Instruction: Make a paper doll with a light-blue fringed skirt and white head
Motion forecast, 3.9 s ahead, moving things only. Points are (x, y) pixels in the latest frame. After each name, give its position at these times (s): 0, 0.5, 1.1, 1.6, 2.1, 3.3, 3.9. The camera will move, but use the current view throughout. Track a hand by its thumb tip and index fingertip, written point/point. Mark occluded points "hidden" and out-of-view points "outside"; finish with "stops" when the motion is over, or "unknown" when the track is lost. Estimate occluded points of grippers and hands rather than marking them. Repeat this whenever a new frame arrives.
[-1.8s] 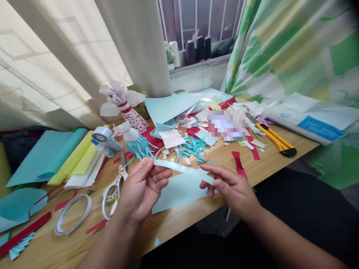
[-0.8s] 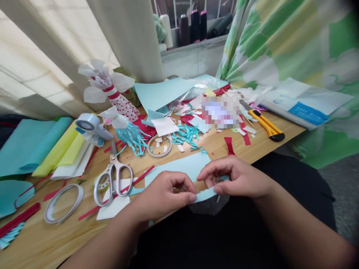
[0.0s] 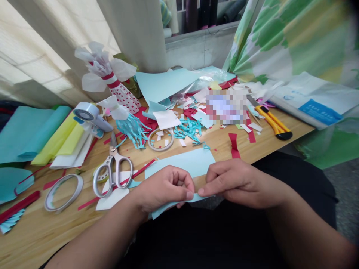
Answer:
long light-blue paper strip: (188, 200) (187, 203) (198, 183) (212, 180) (195, 183) (185, 186) (191, 178)
crinkled blue paper fringe strand: (205, 146) (205, 146) (205, 146) (205, 146) hidden (205, 147) (205, 156)
left hand: (197, 198)/(192, 198) (199, 188)/(205, 208) (196, 186)/(190, 190) (203, 213)/(202, 170) (196, 170)/(195, 175) (181, 158)/(180, 165) (180, 158)/(180, 165)
right hand: (219, 190)/(199, 196) (220, 189)/(201, 199) (237, 173)/(224, 149) (227, 157)/(232, 147) (205, 158)/(206, 143) (205, 150)/(207, 149) (196, 149)/(202, 149)

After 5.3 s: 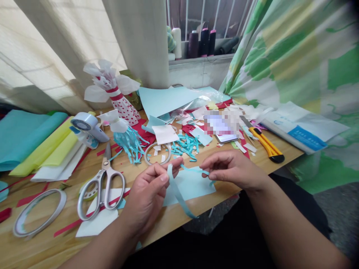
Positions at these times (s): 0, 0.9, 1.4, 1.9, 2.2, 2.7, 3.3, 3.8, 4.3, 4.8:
long light-blue paper strip: (181, 200) (184, 202) (186, 206) (184, 204) (178, 211) (173, 215) (173, 213) (171, 214) (175, 210) (174, 208)
crinkled blue paper fringe strand: (205, 173) (205, 170) (198, 165) (202, 173) (200, 182) (194, 188) (188, 191) (186, 187) (187, 185) (188, 183)
left hand: (169, 173)/(167, 182) (177, 178)/(174, 188) (182, 184)/(177, 193) (179, 178)/(176, 186) (181, 183)/(177, 189) (180, 185)/(183, 187) (183, 186)/(186, 186) (182, 185)/(181, 187) (183, 183)/(179, 193) (179, 181)/(176, 190)
right hand: (208, 179)/(200, 168) (206, 166)/(209, 168) (197, 153)/(199, 154) (197, 158)/(199, 157) (190, 171)/(193, 171) (186, 181)/(187, 177) (183, 182)/(186, 175) (179, 179)/(179, 169) (183, 177)/(183, 161) (195, 154)/(194, 157)

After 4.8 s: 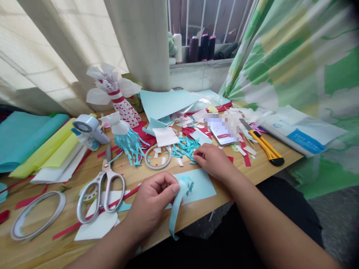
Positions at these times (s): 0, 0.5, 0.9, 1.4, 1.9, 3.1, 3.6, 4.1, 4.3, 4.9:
long light-blue paper strip: (174, 211) (173, 212) (174, 209) (173, 210) (173, 210) (170, 202) (174, 201) (174, 203) (175, 202) (176, 200)
crinkled blue paper fringe strand: (188, 186) (187, 184) (187, 184) (186, 185) (186, 186) (177, 169) (172, 163) hidden hidden hidden
crinkled blue paper fringe strand: hidden hidden hidden hidden (191, 159) (206, 162) (191, 169) (185, 181) (186, 180) (184, 178)
left hand: (180, 183)/(176, 193) (177, 181)/(174, 191) (177, 182)/(174, 191) (177, 180)/(173, 191) (178, 181)/(175, 192) (166, 169)/(165, 179) (165, 168)/(164, 175) (167, 169)/(167, 176) stops
right hand: (195, 156)/(195, 159) (198, 149)/(198, 153) (197, 149)/(194, 147) (195, 152)/(192, 151) (193, 155)/(192, 159) (202, 155)/(204, 161) (190, 162)/(195, 172) (182, 170)/(186, 180) (183, 168)/(186, 176) (181, 169)/(182, 176)

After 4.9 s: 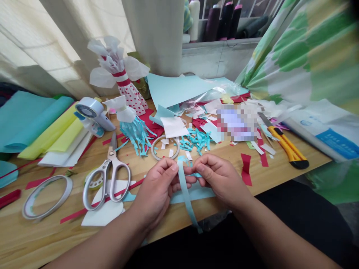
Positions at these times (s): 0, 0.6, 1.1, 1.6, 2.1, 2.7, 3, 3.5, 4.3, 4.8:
right hand: (194, 165)/(194, 172) (200, 177)/(195, 177) (194, 171)/(198, 176) (195, 175)/(191, 174) (194, 177)/(194, 178) (196, 179)/(194, 182) (196, 180)/(194, 182) (196, 183)/(196, 184) (201, 173)/(202, 175) (199, 174)/(204, 173)

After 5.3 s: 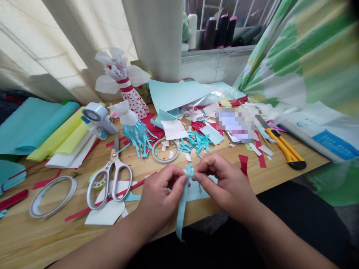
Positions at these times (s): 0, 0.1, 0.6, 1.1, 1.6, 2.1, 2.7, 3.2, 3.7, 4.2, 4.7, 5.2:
long light-blue paper strip: (182, 207) (180, 208) (180, 210) (183, 211) (177, 210) (170, 211) (169, 212) (172, 207) (177, 206) (178, 206) (172, 200) (161, 212)
crinkled blue paper fringe strand: hidden hidden hidden hidden hidden hidden hidden hidden hidden hidden (194, 169) (185, 173)
crinkled blue paper fringe strand: (195, 178) (194, 178) (191, 174) (195, 175) (199, 177) (192, 179) (190, 182) (193, 181) (196, 179) (195, 179) (198, 161) (190, 167)
crinkled blue paper fringe strand: hidden hidden hidden hidden hidden hidden hidden hidden hidden hidden (205, 140) (216, 135)
left hand: (186, 177)/(186, 182) (186, 178)/(187, 181) (186, 180)/(192, 178) (187, 182)/(195, 180) (189, 179)/(187, 184) (185, 173)/(184, 181) (186, 175)/(183, 185) (182, 170)/(187, 185) (187, 176)/(184, 183) (192, 181)/(185, 187) (183, 170)/(176, 177) (175, 176)/(169, 186)
right hand: (197, 174)/(200, 176) (197, 176)/(199, 176) (194, 176)/(195, 177) (195, 176)/(197, 178) (192, 178)/(199, 175) (196, 172)/(198, 172) (192, 179)/(185, 172) (192, 175)/(197, 178) (194, 173)/(201, 174) (195, 174)/(198, 176) (210, 140)/(199, 140) (218, 133)/(222, 136)

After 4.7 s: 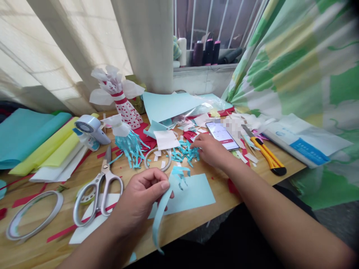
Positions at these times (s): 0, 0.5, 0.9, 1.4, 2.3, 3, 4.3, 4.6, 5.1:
long light-blue paper strip: (160, 211) (148, 224) (149, 222) (144, 207) (146, 210) (152, 210) (140, 195) (138, 191) (144, 185)
crinkled blue paper fringe strand: (182, 180) (172, 185) (171, 181) (155, 164) (155, 162) (154, 166) (140, 156) (140, 152) (143, 152)
crinkled blue paper fringe strand: (186, 172) (177, 178) (177, 178) (159, 161) (160, 160) (157, 167) (143, 155) (144, 151) (147, 152)
crinkled blue paper fringe strand: (196, 149) (202, 147) (197, 152) (190, 168) (167, 177) (163, 192) (158, 171) (155, 162) (159, 158)
left hand: (171, 181)/(166, 189) (163, 188)/(157, 198) (163, 184)/(158, 193) (149, 171)/(147, 177) (150, 168)/(148, 176) (147, 170)/(144, 175) (136, 163)/(134, 170) (136, 160)/(133, 167) (139, 158)/(137, 164)
right hand: (200, 150)/(190, 150) (204, 144)/(208, 147) (195, 145)/(199, 147) (186, 152)/(190, 148) (171, 187)/(170, 185) (168, 201)/(165, 199) (157, 171)/(164, 178) (156, 164)/(155, 167) (165, 150)/(162, 154)

